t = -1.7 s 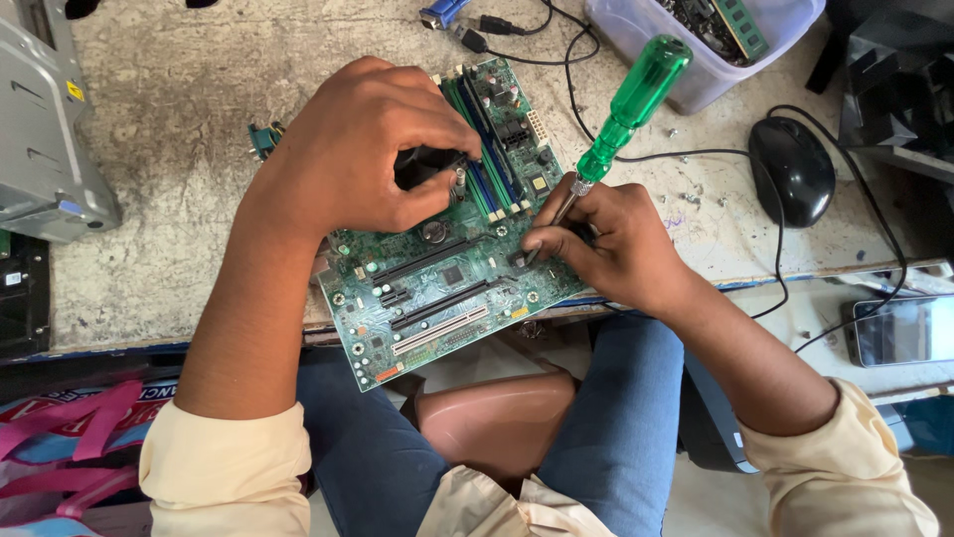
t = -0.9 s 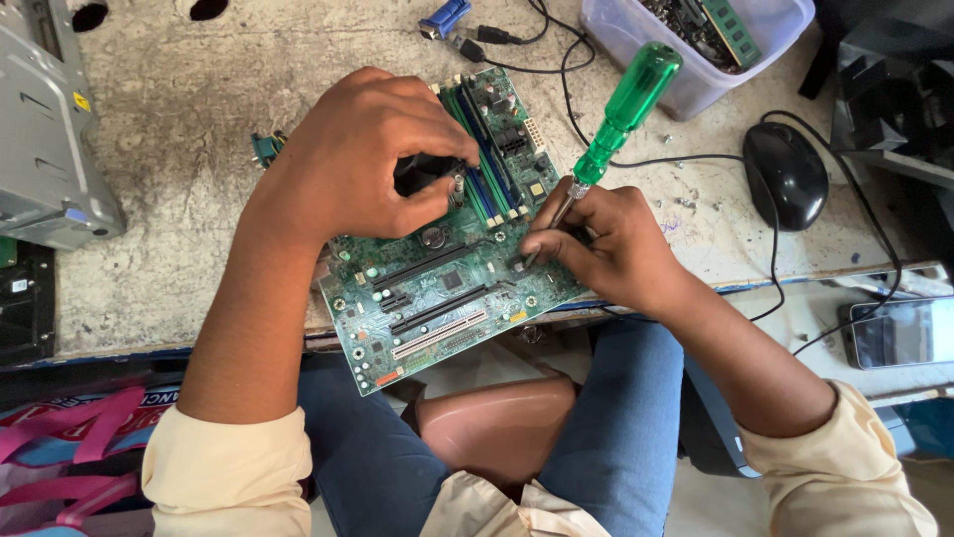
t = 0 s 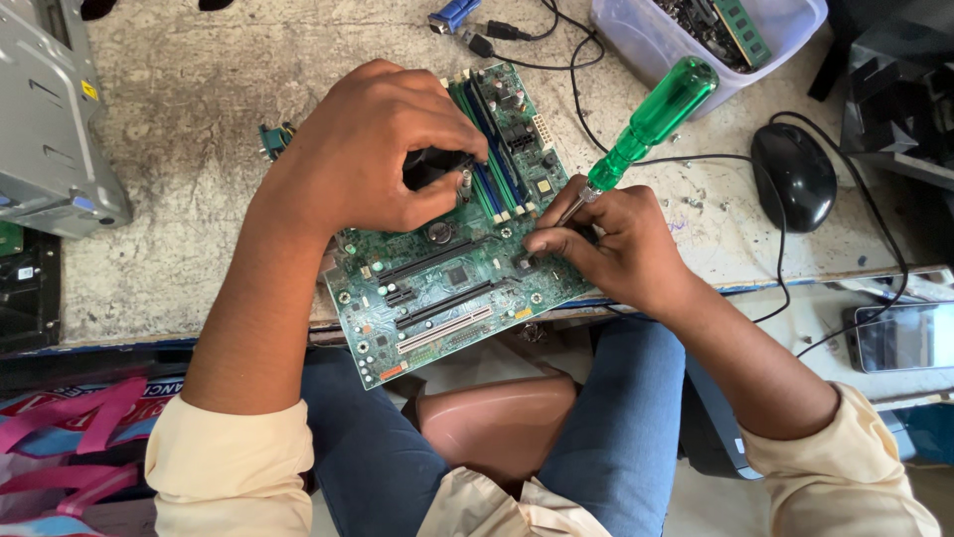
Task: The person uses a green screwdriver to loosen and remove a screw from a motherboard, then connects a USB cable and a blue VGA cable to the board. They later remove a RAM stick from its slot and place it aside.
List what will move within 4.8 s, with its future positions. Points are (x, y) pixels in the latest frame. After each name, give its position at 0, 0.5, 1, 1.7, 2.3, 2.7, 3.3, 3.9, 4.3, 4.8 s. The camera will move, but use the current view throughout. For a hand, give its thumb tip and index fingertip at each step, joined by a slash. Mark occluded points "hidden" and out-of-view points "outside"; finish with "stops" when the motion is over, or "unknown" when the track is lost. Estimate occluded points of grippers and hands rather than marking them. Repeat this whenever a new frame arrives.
green-handled screwdriver: (608, 169) (606, 173) (630, 150) (700, 108) (733, 95) (700, 110) (690, 127) (591, 144) (582, 154) (590, 162)
left hand: (450, 185)/(471, 157) (450, 185)/(473, 155) (447, 185)/(470, 155) (448, 187)/(468, 156) (450, 185)/(469, 155) (445, 186)/(468, 155) (451, 181)/(466, 152) (452, 166)/(462, 130) (444, 158)/(458, 124) (443, 161)/(453, 131)
right hand: (532, 242)/(554, 241) (531, 249)/(536, 246) (554, 225)/(562, 226) (617, 154)/(610, 161) (660, 144)/(647, 148) (627, 172)/(619, 175) (611, 185)/(607, 191) (606, 179)/(619, 192) (602, 177)/(621, 176) (534, 300)/(528, 285)

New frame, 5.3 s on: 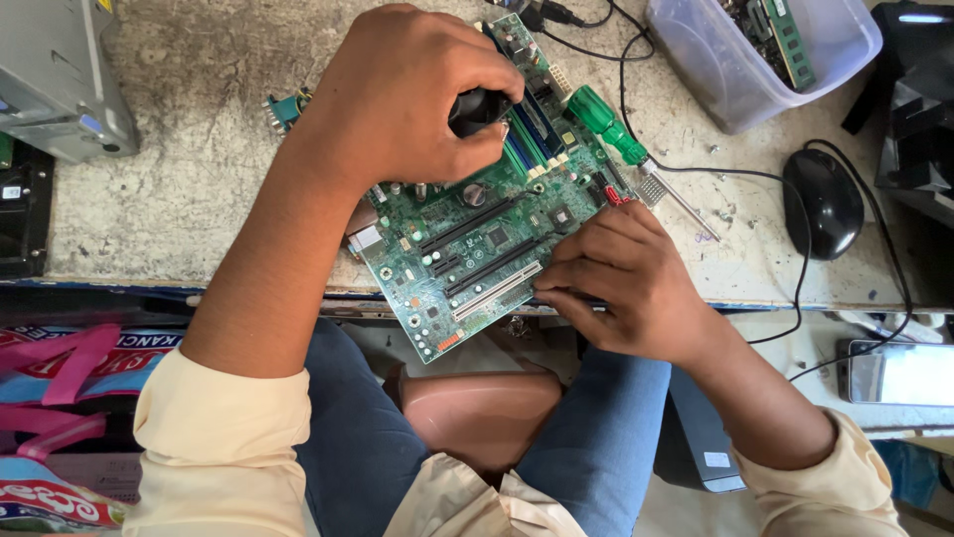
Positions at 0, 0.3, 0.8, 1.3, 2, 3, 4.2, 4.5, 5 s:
thin wire spring clip: hidden hidden hidden hidden (574, 274) (535, 295) (569, 278) (569, 278) (531, 293)
right hand: (549, 299)/(546, 284) (553, 292)/(544, 280) (560, 295)/(544, 271) (566, 277)/(569, 272) (602, 230)/(595, 220) (550, 288)/(574, 289) (662, 165)/(680, 155) (656, 176)/(691, 152) (557, 300)/(537, 282)

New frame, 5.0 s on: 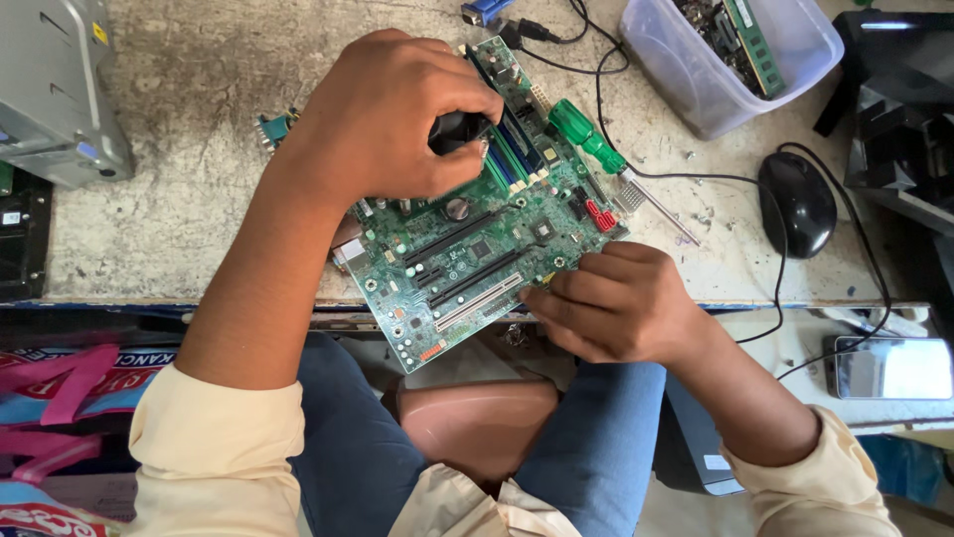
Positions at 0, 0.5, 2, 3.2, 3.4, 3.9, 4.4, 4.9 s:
green motherboard with cooling fan: (458, 207) (460, 203) (457, 203) (457, 201) (455, 202) (454, 201) (451, 201) (442, 191)
green-handled screwdriver: (613, 161) (613, 161) (631, 136) (678, 199) (689, 199) (678, 204) (725, 120) (722, 138)
thin wire spring clip: (522, 304) (518, 307) (559, 282) stops
left hand: (477, 148)/(483, 114) (475, 150)/(487, 113) (470, 149)/(485, 112) (471, 148)/(485, 105) (469, 143)/(483, 107) (472, 144)/(484, 104) (467, 138)/(478, 76) (442, 149)/(423, 61)
right hand: (546, 311)/(526, 294) (542, 323)/(524, 297) (663, 183)/(668, 179) (592, 249)/(590, 250) (594, 245)/(596, 253) (587, 250)/(579, 249) (685, 154)/(698, 189) (672, 156)/(683, 174)

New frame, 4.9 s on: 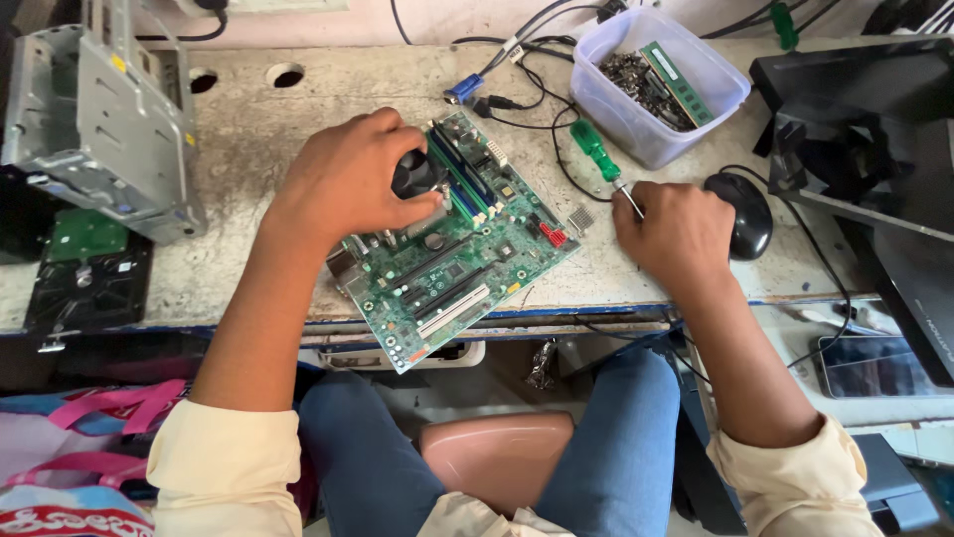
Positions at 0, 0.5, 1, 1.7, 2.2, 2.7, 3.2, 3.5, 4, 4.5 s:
green motherboard with cooling fan: (435, 239) (385, 216) (359, 208) stops
black USB cable: (481, 107) (481, 107) (481, 107) (481, 107) (490, 121) (503, 206) (492, 202) (485, 196) (486, 192) (482, 199)
left hand: (431, 208)/(415, 151) (388, 213)/(342, 138) (417, 190)/(337, 188) (373, 261)/(360, 162) (370, 259)/(357, 165) (362, 250)/(344, 151) (356, 253)/(342, 162) stops
right hand: (618, 197)/(635, 211) (621, 200)/(631, 183) (591, 251)/(580, 209) (580, 211)/(581, 199) (504, 132)/(510, 126) (518, 219)/(514, 201) (512, 216)/(510, 199) (505, 204)/(505, 193) (506, 197)/(504, 189) (502, 204)/(501, 191)

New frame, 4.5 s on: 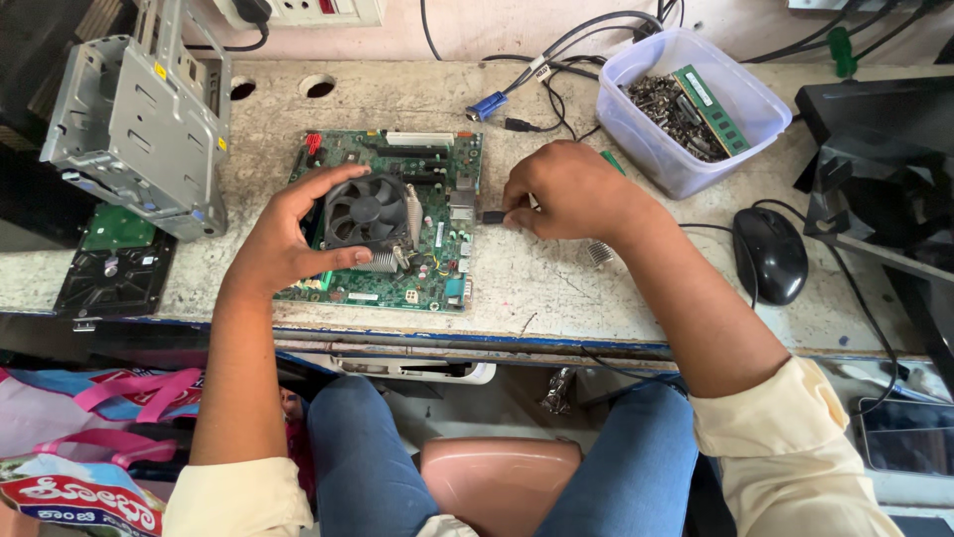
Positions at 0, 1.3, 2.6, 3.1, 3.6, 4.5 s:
black USB cable: (517, 124) (517, 124) (522, 140) (493, 199) (506, 200) (487, 207)
right hand: (516, 223)/(516, 210) (518, 221)/(515, 211) (543, 144)/(539, 136) (516, 199)/(503, 185) (515, 213)/(511, 189) (506, 209)/(494, 194)

